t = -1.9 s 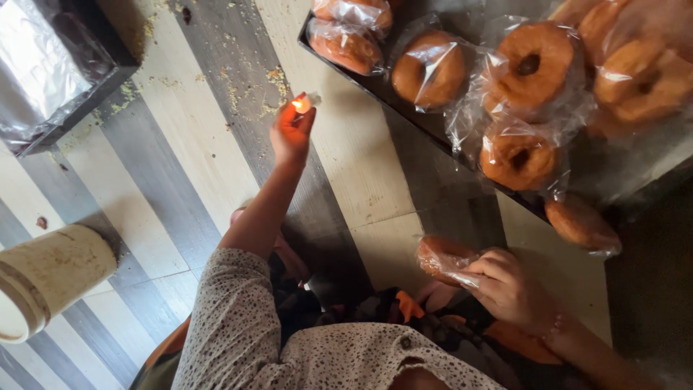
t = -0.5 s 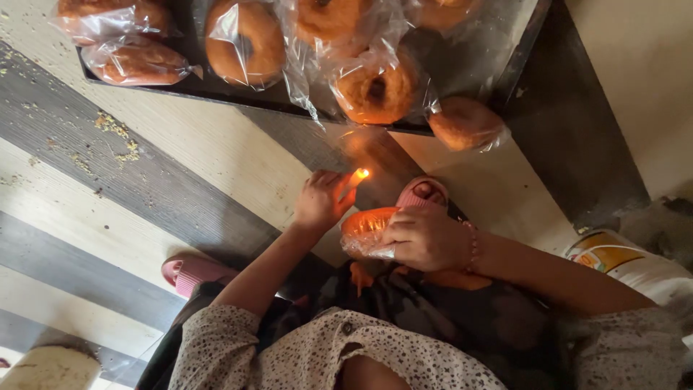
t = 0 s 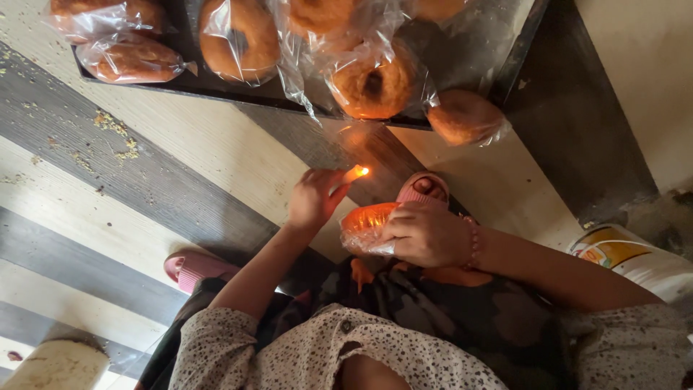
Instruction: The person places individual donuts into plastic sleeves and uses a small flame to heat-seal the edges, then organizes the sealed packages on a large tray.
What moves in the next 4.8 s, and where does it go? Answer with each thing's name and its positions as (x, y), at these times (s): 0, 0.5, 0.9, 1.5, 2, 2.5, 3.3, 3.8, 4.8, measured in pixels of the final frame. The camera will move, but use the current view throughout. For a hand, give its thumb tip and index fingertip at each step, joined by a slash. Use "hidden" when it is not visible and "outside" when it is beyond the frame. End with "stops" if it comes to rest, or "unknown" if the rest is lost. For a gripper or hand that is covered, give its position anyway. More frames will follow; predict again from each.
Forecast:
small lit white candle: (354, 173) (352, 174) (352, 173) (352, 173) (346, 150) stops
donut in clear plastic sleeve: (369, 226) (369, 228) (369, 227) (370, 229) (369, 233) (355, 236) (341, 243) (360, 218) (352, 206)
left hand: (347, 186)/(342, 174) (347, 183)/(346, 170) (347, 179)/(347, 168) (348, 179)/(345, 161) (322, 228)/(320, 223) (365, 255)/(368, 237) (353, 223)/(353, 224) (337, 200)/(341, 200) (325, 192)/(334, 193)
right hand: (396, 255)/(387, 251) (396, 255)/(387, 249) (396, 256)/(383, 249) (396, 258)/(382, 252) (397, 257)/(393, 248) (376, 260)/(372, 250) (367, 228)/(366, 218) (359, 187)/(362, 186) (351, 182)/(355, 183)

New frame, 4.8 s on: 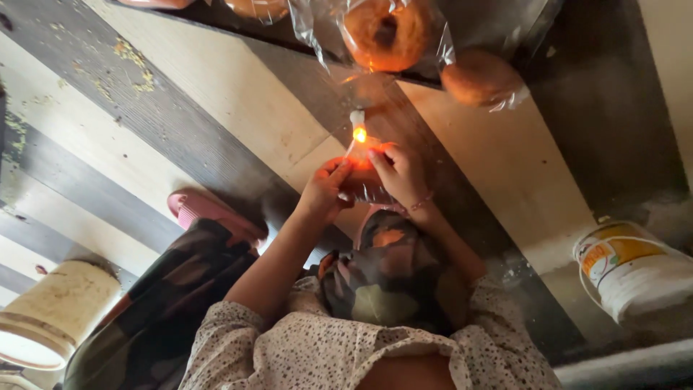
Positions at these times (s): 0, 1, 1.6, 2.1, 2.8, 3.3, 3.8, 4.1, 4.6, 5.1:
donut in clear plastic sleeve: (366, 179) (369, 177) (437, 175) (487, 169) (509, 17) outside outside outside (450, 9) (479, 11)
donut in clear plastic sleeve: (387, 31) (387, 31) (387, 31) (387, 31) (387, 31) (375, 7) (400, 146) (382, 176) (377, 186) (374, 189)
left hand: (344, 161)/(354, 163) (349, 173)/(354, 171) (427, 199)/(421, 201) (441, 222)/(443, 211) (353, 42)/(337, 13) outside (363, 160)/(361, 155) (377, 195)/(385, 182) (367, 218)/(385, 209) (368, 223)/(384, 215)
right hand: (371, 153)/(376, 155) (378, 159)/(384, 164) (432, 181)/(455, 165) (513, 174)/(508, 156) (474, 11)/outside (388, 2)/outside (466, 157)/(501, 169) (427, 177)/(442, 162) (444, 35)/(434, 5) (466, 52)/outside

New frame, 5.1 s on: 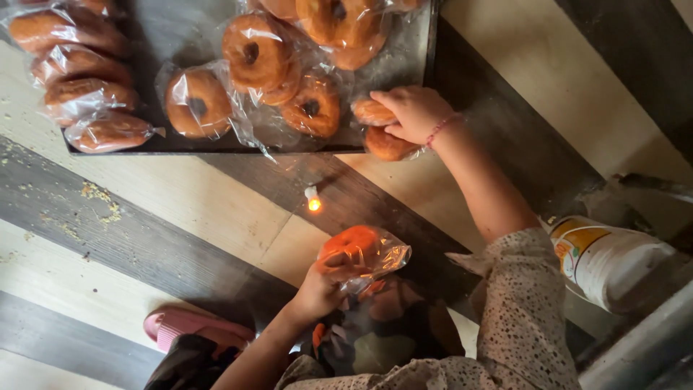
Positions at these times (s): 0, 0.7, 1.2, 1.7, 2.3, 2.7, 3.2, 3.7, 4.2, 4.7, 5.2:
donut in clear plastic sleeve: (353, 252) (349, 252) (351, 254) (352, 247) (348, 258) (343, 248) (332, 245) (338, 241) (342, 237) (341, 237) (377, 213)
left hand: (356, 284)/(367, 272) (352, 284)/(365, 270) (351, 283)/(364, 271) (347, 270)/(354, 265) (339, 272)/(351, 261) (342, 246)/(336, 242) (336, 244)/(343, 242) (330, 227)/(339, 228) (322, 221)/(336, 223) (324, 224)/(337, 227) (381, 233)/(382, 236)
right hand: (388, 129)/(373, 94) (379, 130)/(379, 118) (384, 140)/(379, 106) (395, 276)/(364, 245) (364, 249)/(358, 241) (346, 270)/(341, 261) (341, 235)/(345, 229) (342, 216)/(342, 216) (339, 210)/(339, 210) (340, 214)/(341, 211) (397, 224)/(409, 214)

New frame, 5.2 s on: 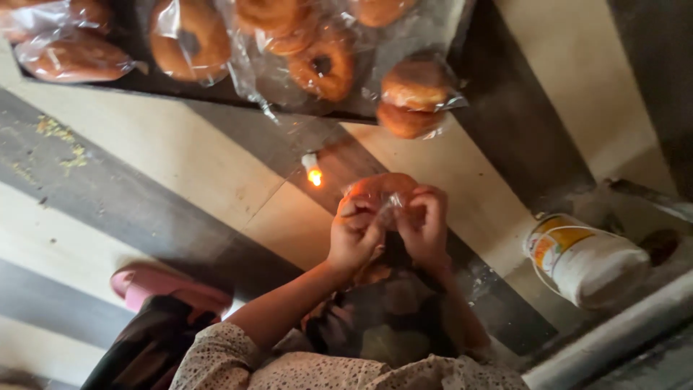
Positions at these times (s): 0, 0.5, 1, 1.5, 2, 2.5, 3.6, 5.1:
donut in clear plastic sleeve: (381, 196) (412, 183) (455, 31) (425, 49) (411, 53) (409, 53) (418, 46) (418, 46)
donut in clear plastic sleeve: (321, 65) (321, 65) (321, 65) (321, 65) (321, 65) (316, 72) (313, 151) (330, 226)
left hand: (382, 218)/(382, 221) (413, 243)/(415, 237) (349, 172)/(344, 142) (278, 110)/(286, 87) (282, 107)/(281, 95) (279, 90)/(276, 88) (307, 179)/(315, 142) (329, 244)/(318, 187)
right hand: (399, 210)/(413, 202) (430, 190)/(441, 164) (464, 31)/outside (444, 62)/(426, 36) (398, 41)/(401, 28) (388, 49)/(391, 33) (342, 156)/(362, 150) (361, 248)/(355, 236)

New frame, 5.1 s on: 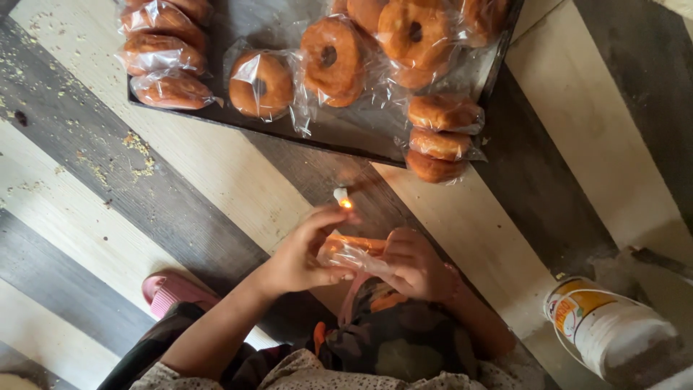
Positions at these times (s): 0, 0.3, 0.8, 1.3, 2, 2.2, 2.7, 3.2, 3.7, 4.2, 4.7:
donut in clear plastic sleeve: (353, 251) (356, 265) (347, 246) (351, 244) (350, 244) (351, 242) (388, 203) (390, 176) (382, 139) (374, 133) (374, 133)
donut in clear plastic sleeve: (330, 56) (330, 56) (330, 56) (330, 56) (330, 56) (330, 56) (330, 56) (330, 56) (330, 56) (330, 56) (330, 42)
left hand: (350, 268)/(347, 216) (354, 262)/(354, 251) (349, 248)/(350, 250) (342, 232)/(347, 233) (337, 230)/(344, 232) (337, 230)/(346, 232) (393, 253)/(393, 249) (391, 232)/(393, 227) (358, 127)/(359, 129) (353, 130)/(338, 107) (361, 83)/(376, 54)
right hand: (373, 276)/(369, 264) (365, 285)/(361, 263) (350, 239)/(360, 236) (352, 231)/(352, 225) (352, 224)/(351, 221) (353, 226)/(356, 226) (406, 239)/(428, 220) (390, 196)/(420, 158) (422, 180)/(432, 156) (423, 184)/(437, 160) (412, 191)/(429, 167)

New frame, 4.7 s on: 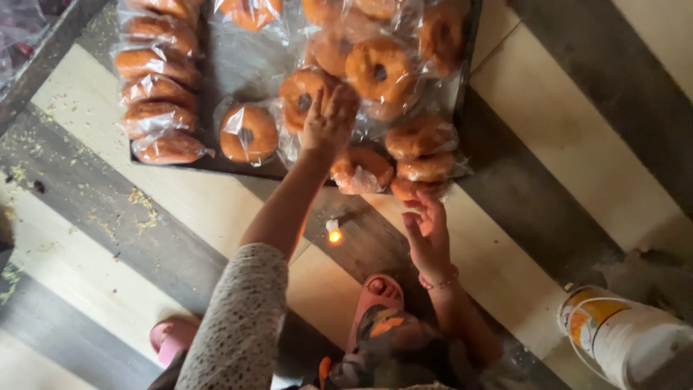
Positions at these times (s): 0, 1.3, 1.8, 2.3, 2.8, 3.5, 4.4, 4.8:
donut in clear plastic sleeve: (310, 100) (343, 280) (340, 295) (346, 282) (354, 276) (355, 273) (349, 236) (347, 213)
left hand: (349, 124)/(358, 98) (350, 335)/(349, 321) (338, 285)/(343, 286) (357, 289)/(357, 280) (347, 263)/(354, 267) (342, 257)/(351, 261) (369, 282)/(362, 286) (343, 213)/(344, 218)
right hand: (406, 218)/(419, 193) (362, 279)/(371, 281) (351, 317)/(346, 305) (356, 293)/(356, 282) (355, 257)/(359, 255) (354, 246)/(356, 246) (372, 255)/(383, 226) (359, 253)/(372, 214)

